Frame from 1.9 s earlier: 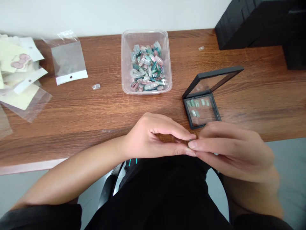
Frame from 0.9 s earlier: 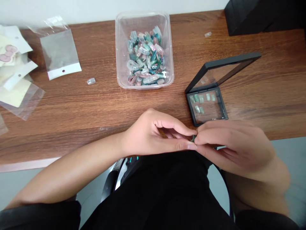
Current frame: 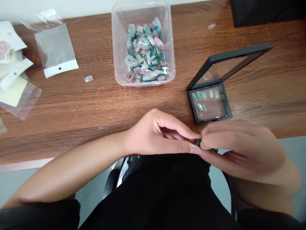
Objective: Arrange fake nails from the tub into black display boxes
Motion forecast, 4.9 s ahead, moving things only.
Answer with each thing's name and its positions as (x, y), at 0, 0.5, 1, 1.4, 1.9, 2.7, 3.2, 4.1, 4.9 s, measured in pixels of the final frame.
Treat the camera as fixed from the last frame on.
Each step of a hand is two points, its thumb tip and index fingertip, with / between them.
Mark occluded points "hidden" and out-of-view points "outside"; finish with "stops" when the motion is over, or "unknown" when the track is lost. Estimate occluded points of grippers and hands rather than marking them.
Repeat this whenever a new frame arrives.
green fake nail: (198, 142) (199, 141) (202, 143) (208, 137) (251, 117) (218, 105) (216, 105) (214, 106) (211, 106)
gray-green glitter fake nail: hidden hidden hidden hidden (193, 126) (196, 131) (195, 129) hidden (199, 134)
left hand: (197, 158)/(205, 147) (196, 155)/(204, 145) (197, 151)/(201, 146) (200, 142)/(204, 133) (197, 142)/(207, 125) (198, 148)/(193, 134) (198, 142)/(192, 133) (195, 138)/(203, 137) (196, 143)/(204, 138)
right hand: (200, 144)/(204, 152) (199, 143)/(205, 152) (199, 146)/(213, 157) (206, 142)/(214, 146) (236, 126)/(262, 111) (220, 109)/(220, 106) (223, 112)/(218, 111) (218, 114)/(216, 107) (215, 115)/(214, 106)

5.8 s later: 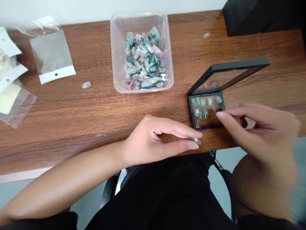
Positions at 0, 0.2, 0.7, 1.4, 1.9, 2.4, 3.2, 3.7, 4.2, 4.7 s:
gray-green glitter fake nail: (196, 141) (194, 136) (197, 137) (208, 143) (213, 116) (212, 114) (207, 117) (206, 116) (207, 111) (206, 111)
left hand: (197, 154)/(207, 143) (197, 153)/(211, 135) (193, 149)/(219, 136) (202, 167)/(206, 149) (187, 144)/(195, 133) (186, 145)/(194, 131) (182, 141)/(194, 132) stops
right hand: (220, 119)/(224, 124) (218, 137)/(222, 132) (197, 142)/(202, 130) (213, 145)/(210, 146) (217, 118)/(220, 122) (211, 124)/(217, 118) (212, 123)/(209, 116) (212, 123)/(204, 120) (216, 120)/(208, 123) (209, 120)/(208, 113)

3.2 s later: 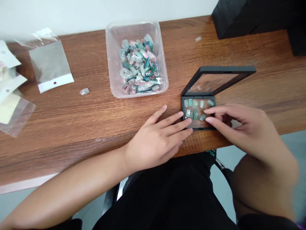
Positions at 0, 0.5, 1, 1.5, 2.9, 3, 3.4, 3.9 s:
small pale green fake nail: (211, 103) (211, 103) (211, 103) (211, 103) (206, 103) (204, 103) (213, 101) (208, 106)
right hand: (208, 123)/(205, 116) (209, 122)/(200, 120) (212, 120)/(205, 123) (205, 120)/(204, 113) (207, 108)/(204, 101) (208, 108)/(203, 103) (217, 107)/(214, 108) (213, 116)/(211, 109)

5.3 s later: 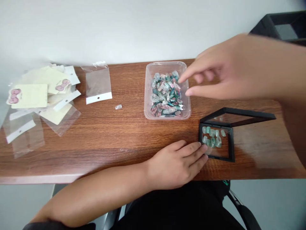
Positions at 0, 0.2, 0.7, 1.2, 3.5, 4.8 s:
shiny gray fake nail: hidden hidden (176, 91) (213, 115) (203, 145) hidden
left hand: (199, 171)/(207, 158) (203, 174)/(206, 158) (205, 177)/(207, 158) (211, 187)/(207, 157) (200, 153)/(200, 148) unknown
right hand: (192, 93)/(182, 85) (178, 95)/(179, 88) (179, 89)/(180, 89) (225, 111)/(218, 109) (212, 151)/(205, 150) (225, 221)/(211, 199)

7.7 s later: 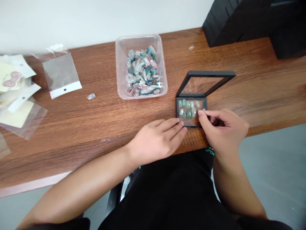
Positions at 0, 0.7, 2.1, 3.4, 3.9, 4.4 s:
left hand: (180, 137)/(185, 131) (181, 137)/(185, 131) (183, 144)/(186, 138) stops
right hand: (202, 114)/(200, 118) (205, 117)/(202, 115) (203, 112)/(203, 117) (204, 114)/(203, 114) (199, 111)/(203, 113) (199, 108)/(207, 116)

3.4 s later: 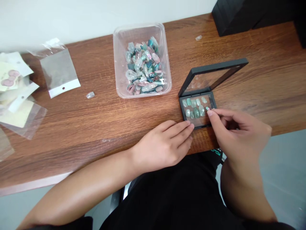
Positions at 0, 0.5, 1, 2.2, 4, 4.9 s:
black hinged display box: (199, 101) (199, 101) (199, 101) (199, 101) (199, 101) (189, 112)
left hand: (189, 147)/(191, 139) (189, 146)/(191, 139) (188, 146)/(189, 140) (187, 145)/(194, 137) (184, 132)/(193, 100) (187, 144)/(196, 121)
right hand: (212, 113)/(210, 113) (206, 110)/(211, 112) (206, 106)/(214, 115) (212, 111)/(210, 100) unknown

